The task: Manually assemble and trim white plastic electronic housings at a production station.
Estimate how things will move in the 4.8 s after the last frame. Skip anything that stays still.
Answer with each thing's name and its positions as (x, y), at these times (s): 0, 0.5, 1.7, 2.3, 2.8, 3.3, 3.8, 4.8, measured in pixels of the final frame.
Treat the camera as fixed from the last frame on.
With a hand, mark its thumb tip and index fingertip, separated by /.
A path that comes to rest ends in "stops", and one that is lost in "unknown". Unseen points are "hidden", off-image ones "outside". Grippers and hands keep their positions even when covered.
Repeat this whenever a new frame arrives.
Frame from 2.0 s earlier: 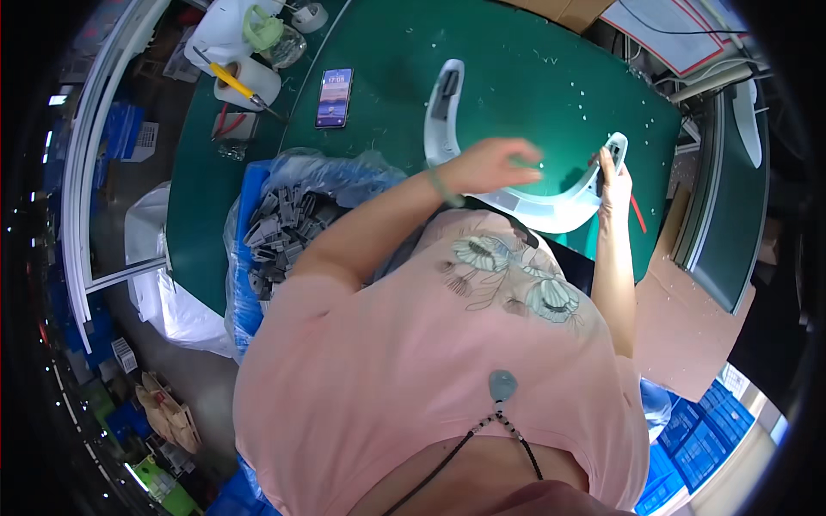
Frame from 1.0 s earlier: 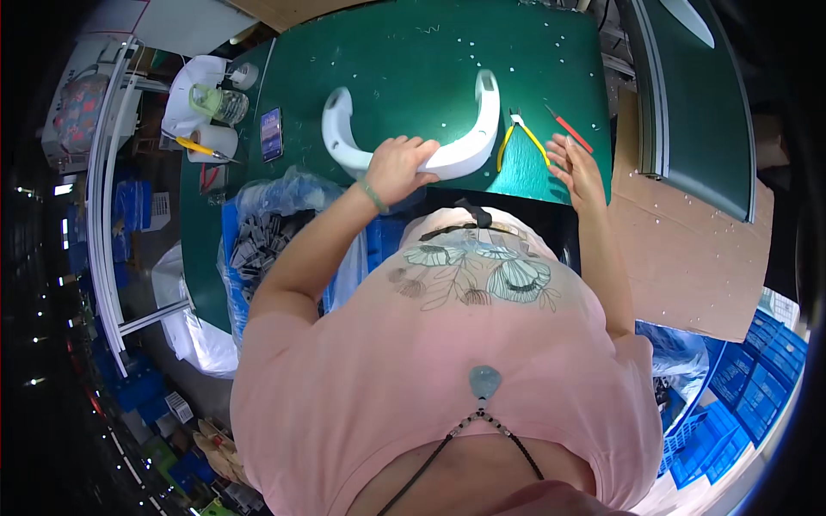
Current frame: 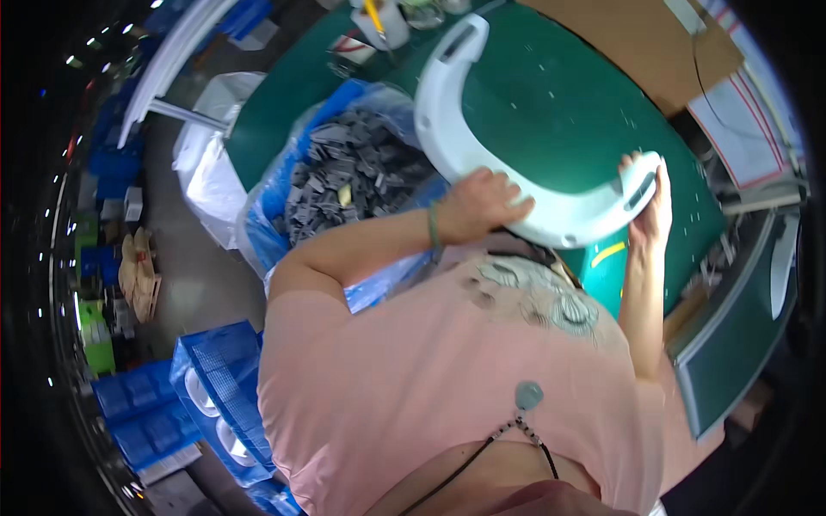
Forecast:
white U-shaped plastic housing: (497, 191) (504, 158) (287, 122) stops
white U-shaped plastic housing: (781, 264) (781, 264) (781, 264) (781, 264) (781, 252) (773, 268) (572, 140) (607, 156)
yellow-handled cutting pliers: (607, 254) (607, 254) (607, 254) (607, 254) (607, 254) (607, 254) (607, 254) (577, 322)
left hand: (505, 212)/(529, 200) (515, 176)/(538, 159) (303, 116)/(290, 102) (384, 65)/(377, 58) (542, 148)/(539, 144) (665, 200)/(667, 190) (579, 130)/(579, 119) (617, 110)/(619, 113)
right hand: (663, 160)/(639, 149) (596, 174)/(618, 159) (607, 212)/(606, 217) (636, 274)/(638, 278) (768, 272)/(779, 280) (755, 290)/(768, 293) (640, 273)/(651, 266) (577, 305)/(587, 299)

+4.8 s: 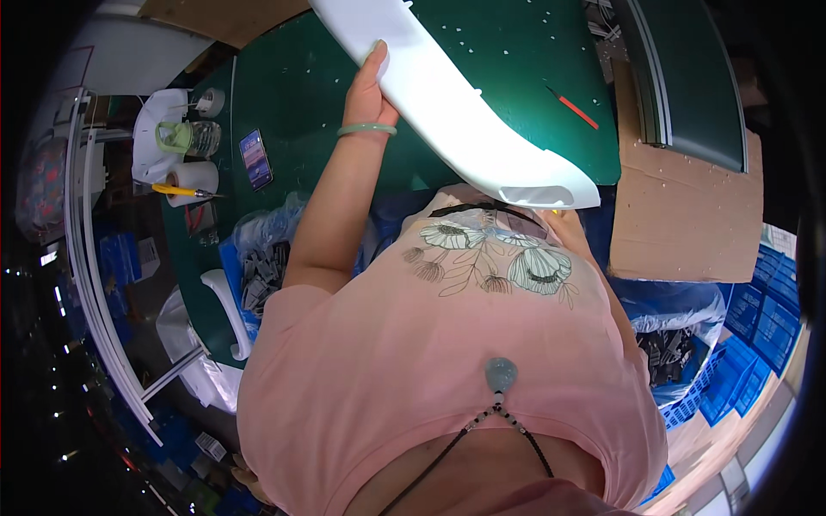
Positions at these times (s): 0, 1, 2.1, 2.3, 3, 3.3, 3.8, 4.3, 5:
white U-shaped plastic housing: (419, 84) (443, 125) (458, 114) (457, 119) (374, 116) (369, 115) (387, 79) (403, 102) (425, 110)
yellow-handled cutting pliers: (556, 213) (498, 155) (421, 80) (378, 95) (496, 122) (502, 138) stops
red-handled trimming knife: (574, 110) (574, 110) (574, 110) (574, 110) (574, 110) (565, 108) (526, 56) (451, 102) outside
left hand: (380, 43)/(390, 37) (381, 39)/(394, 27) (439, 49)/(458, 44) (438, 49)/(455, 45) (380, 105)/(354, 97) (420, 152)/(404, 112) (341, 46)/(351, 25) (351, 62)/(375, 35) (379, 90)/(394, 56)
right hand: (542, 202)/(545, 185) (531, 181)/(526, 150) (508, 79)/(511, 56) (506, 79)/(508, 54) (513, 104)/(529, 95) (569, 111)/(577, 104) (528, 67)/(511, 64) (467, 99)/(466, 83) outside/(526, 0)

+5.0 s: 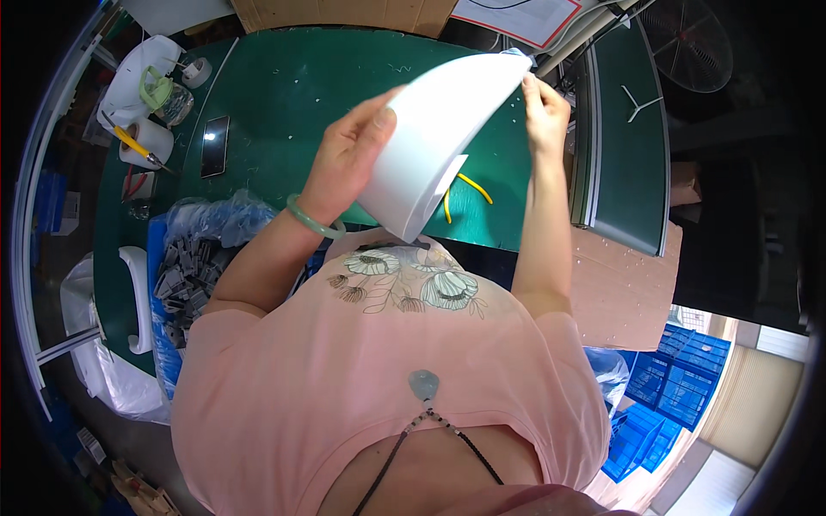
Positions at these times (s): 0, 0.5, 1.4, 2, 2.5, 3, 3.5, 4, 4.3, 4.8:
white U-shaped plastic housing: (432, 139) (440, 131) (447, 109) (440, 140) (407, 118) (426, 140) (417, 127) (414, 124) (354, 125) (270, 216)
red-handled trimming knife: (530, 74) (531, 89) (538, 35) (527, 80) (551, 135) (475, 98) (536, 114) (581, 140) (530, 164) (560, 154)
left hand: (394, 113)/(410, 92) (409, 124)/(411, 93) (434, 94)/(440, 83) (419, 81)/(437, 93) (379, 63)/(405, 68) (402, 71)/(432, 85) (399, 71)/(427, 82) (394, 78)/(412, 83) (280, 86)/(334, 61) (463, 164)/(475, 158)
right hand: (523, 82)/(515, 85) (504, 89)/(503, 89) (529, 49)/(508, 60) (526, 108)/(532, 103) (545, 143)/(531, 134) (481, 111)/(489, 101) (524, 124)/(520, 120) (567, 138)/(567, 139) (526, 163)/(505, 164) (542, 158)/(524, 138)

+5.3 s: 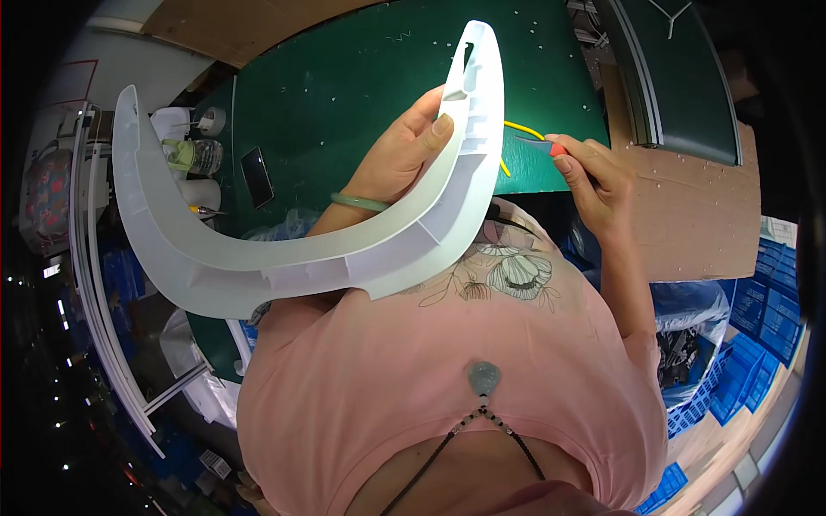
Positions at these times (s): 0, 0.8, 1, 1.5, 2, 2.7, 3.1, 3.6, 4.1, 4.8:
white U-shaped plastic housing: (290, 268) (278, 278) (274, 297) (268, 299) (264, 312) (259, 318) (261, 323) (260, 332) (254, 335) (254, 339)
red-handled trimming knife: (552, 148) (564, 40) (519, 96) (510, 93) (527, 87) (554, 58) (510, 114) (528, 95) (550, 65) (535, 75)
left hand: (451, 112)/(467, 88) (460, 138)/(474, 98) (448, 128)/(457, 94) (451, 139)/(465, 100) (449, 144)/(458, 103) (445, 150)/(454, 105) (438, 134)/(438, 96) (448, 137)/(447, 100) (453, 141)/(451, 98) (450, 147)/(448, 103)
right hand: (554, 155)/(552, 134) (563, 46)/(552, 44) (529, 98)/(520, 83) (517, 98)/(513, 83) (530, 92)/(526, 76) (557, 59)/(550, 61) (516, 119)/(516, 104) (532, 105)/(532, 89) (554, 73)/(552, 64) (545, 79)/(543, 66)

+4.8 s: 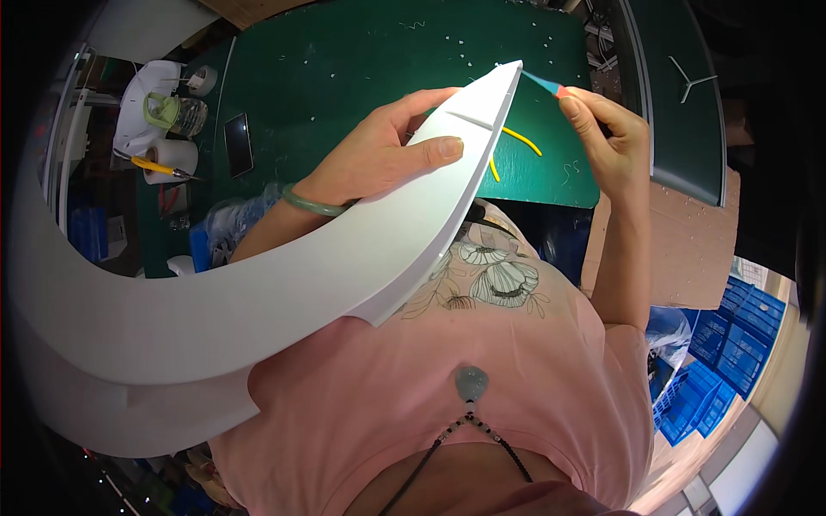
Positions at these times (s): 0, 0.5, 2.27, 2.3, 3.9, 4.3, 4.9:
white U-shaped plastic housing: (226, 322) (231, 310) (231, 279) (231, 276) (270, 187) (309, 168) (351, 169)
red-handled trimming knife: (558, 90) (543, 106) (516, 119) (520, 110) (522, 113) (544, 191) (574, 199)
left hand: (466, 144)/(467, 99) (460, 141)/(461, 96) (456, 151)/(466, 117) (456, 152)/(466, 118) (407, 144)/(442, 141) (433, 151)/(452, 153) (487, 173)/(504, 188)
right hand: (568, 96)/(565, 84) (547, 112)/(544, 98) (523, 126)/(526, 111) (539, 113)/(540, 101) (501, 114)/(494, 115) (529, 193)/(522, 190) (560, 198)/(549, 196)

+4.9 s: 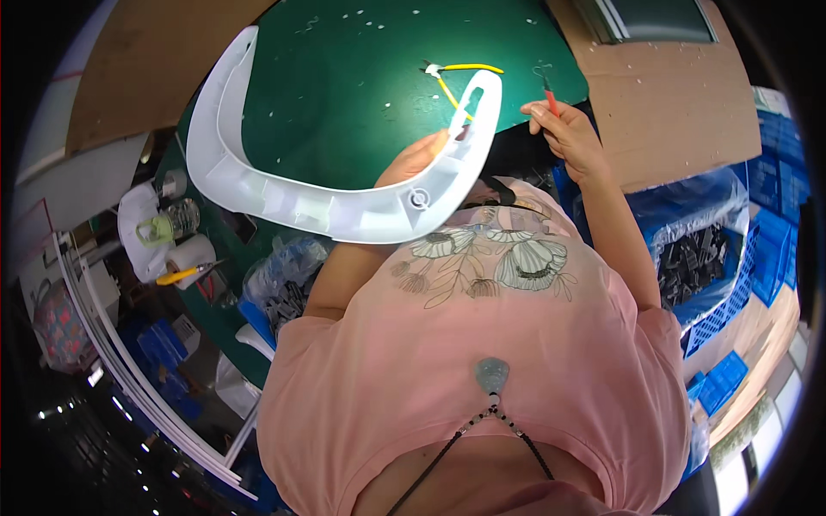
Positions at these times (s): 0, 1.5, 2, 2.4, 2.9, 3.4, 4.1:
white U-shaped plastic housing: (310, 209) (371, 146) (371, 146) (371, 146) (378, 150) (383, 146) (390, 155)
red-handled trimming knife: (551, 99) (607, 130) (387, 84) (403, 49) (415, 25) (423, 38) (428, 43)
gray ribbed plastic insert: hidden (588, 154) (359, 136) outside (411, 26) (418, 37) (418, 39)
gray ribbed plastic insert: hidden hidden hidden hidden hidden (260, 219) (277, 132)
left hand: (441, 128)/(469, 131) (572, 158)/(553, 114) (347, 200)/(334, 183) (320, 274)/(312, 270) (305, 294)/(301, 293) (242, 231)/(248, 194) (283, 125)/(280, 140)
right hand: (535, 107)/(525, 110) (610, 139)/(599, 128) (371, 108)/(374, 108) outside (401, 34)/(425, 23) (408, 49)/(434, 29) (412, 53)/(420, 26)

